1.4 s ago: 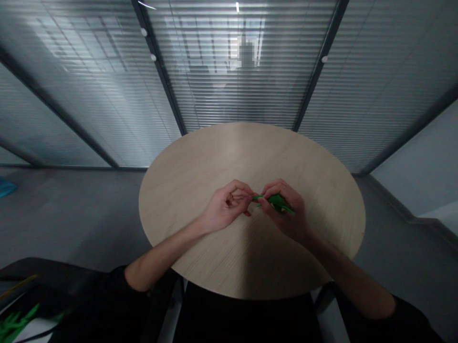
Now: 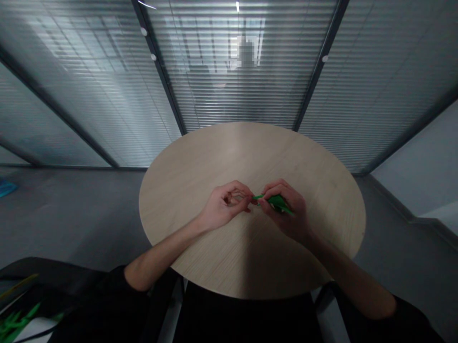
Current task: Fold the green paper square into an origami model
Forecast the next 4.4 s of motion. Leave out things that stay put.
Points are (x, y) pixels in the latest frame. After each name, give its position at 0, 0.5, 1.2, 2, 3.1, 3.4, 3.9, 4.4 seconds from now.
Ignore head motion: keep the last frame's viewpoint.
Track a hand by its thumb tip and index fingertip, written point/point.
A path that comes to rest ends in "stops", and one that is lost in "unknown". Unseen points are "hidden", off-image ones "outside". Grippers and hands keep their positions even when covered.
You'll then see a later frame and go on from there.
green paper origami model: (274, 201) (274, 201) (271, 198) (270, 197) (271, 196) (269, 196) (267, 197) (263, 195)
right hand: (261, 200)/(265, 203) (261, 200)/(265, 203) (260, 198)/(263, 200) (262, 197)/(262, 199) (261, 196)/(267, 201) (261, 196)/(265, 199) (260, 197)/(264, 201) (260, 199)/(263, 194)

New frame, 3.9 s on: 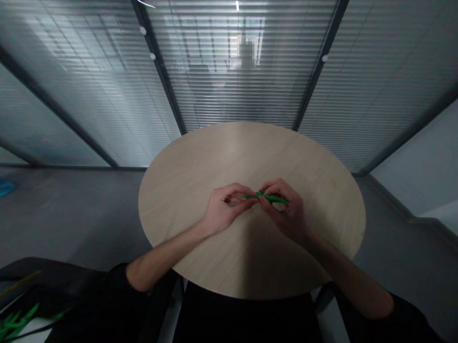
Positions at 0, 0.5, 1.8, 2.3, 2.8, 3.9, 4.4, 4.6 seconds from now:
green paper origami model: (268, 197) (263, 195) (257, 192) stops
left hand: (257, 201)/(254, 198) (255, 198)/(252, 193) (250, 195)/(251, 189) stops
right hand: (260, 197)/(265, 201) (260, 199)/(263, 194) (269, 197)/(264, 185) (263, 191)/(260, 189) (262, 192)/(260, 189) (261, 195)/(263, 189) (264, 193)/(265, 188) (264, 192)/(266, 188)

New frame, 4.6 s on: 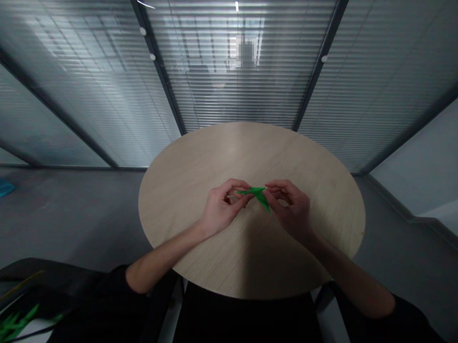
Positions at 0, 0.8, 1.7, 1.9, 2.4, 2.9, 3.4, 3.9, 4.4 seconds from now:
green paper origami model: (258, 193) (263, 194) (270, 196) (270, 197) (272, 196) (272, 196) (271, 196) (269, 197) (262, 196)
right hand: (264, 192)/(266, 188) (259, 197)/(259, 194) (263, 195)/(267, 199) (263, 195)/(266, 199) unknown

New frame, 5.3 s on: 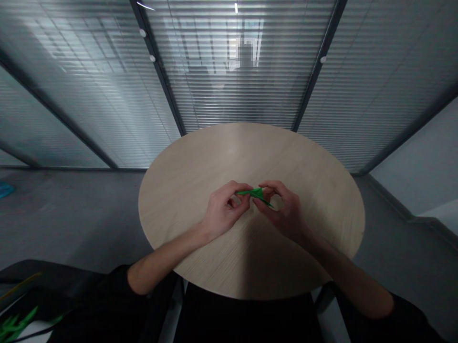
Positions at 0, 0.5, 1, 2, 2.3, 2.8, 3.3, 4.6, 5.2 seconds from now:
green paper origami model: (257, 193) (255, 192) (254, 192) (250, 199) (249, 201) (247, 202) (248, 202) (241, 202) (239, 200)
left hand: (249, 196)/(252, 192) (251, 195)/(250, 192) (252, 195)/(251, 195) (256, 206)/(258, 195) (256, 206)/(252, 200) (256, 206)/(253, 201) (258, 209)/(254, 202) (255, 204)/(250, 201) (253, 201)/(247, 199)
right hand: (255, 199)/(260, 189) (257, 200)/(260, 187) (259, 198)/(262, 197) (260, 199)/(262, 197) (259, 198)/(261, 200) (259, 200)/(261, 200) (260, 201)/(262, 201) (256, 202)/(260, 203) (256, 201)/(257, 200)

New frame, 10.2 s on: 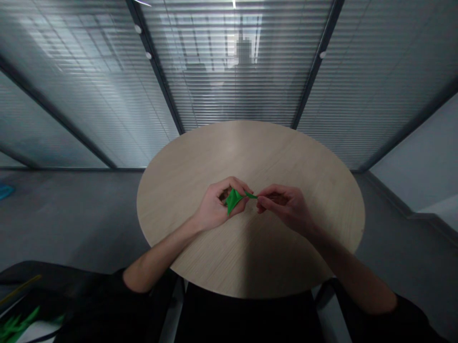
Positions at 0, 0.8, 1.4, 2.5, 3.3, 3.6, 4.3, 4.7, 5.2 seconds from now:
green paper origami model: (235, 198) (237, 198) (238, 198) (243, 194) (247, 199) (246, 198) (250, 200) (255, 200) (254, 201)
left hand: (250, 201)/(245, 199) (250, 199)/(247, 197) (251, 201)/(247, 198) (250, 197)/(252, 190) (248, 201)/(255, 193) (248, 201)/(256, 193) (247, 201)/(258, 194) stops

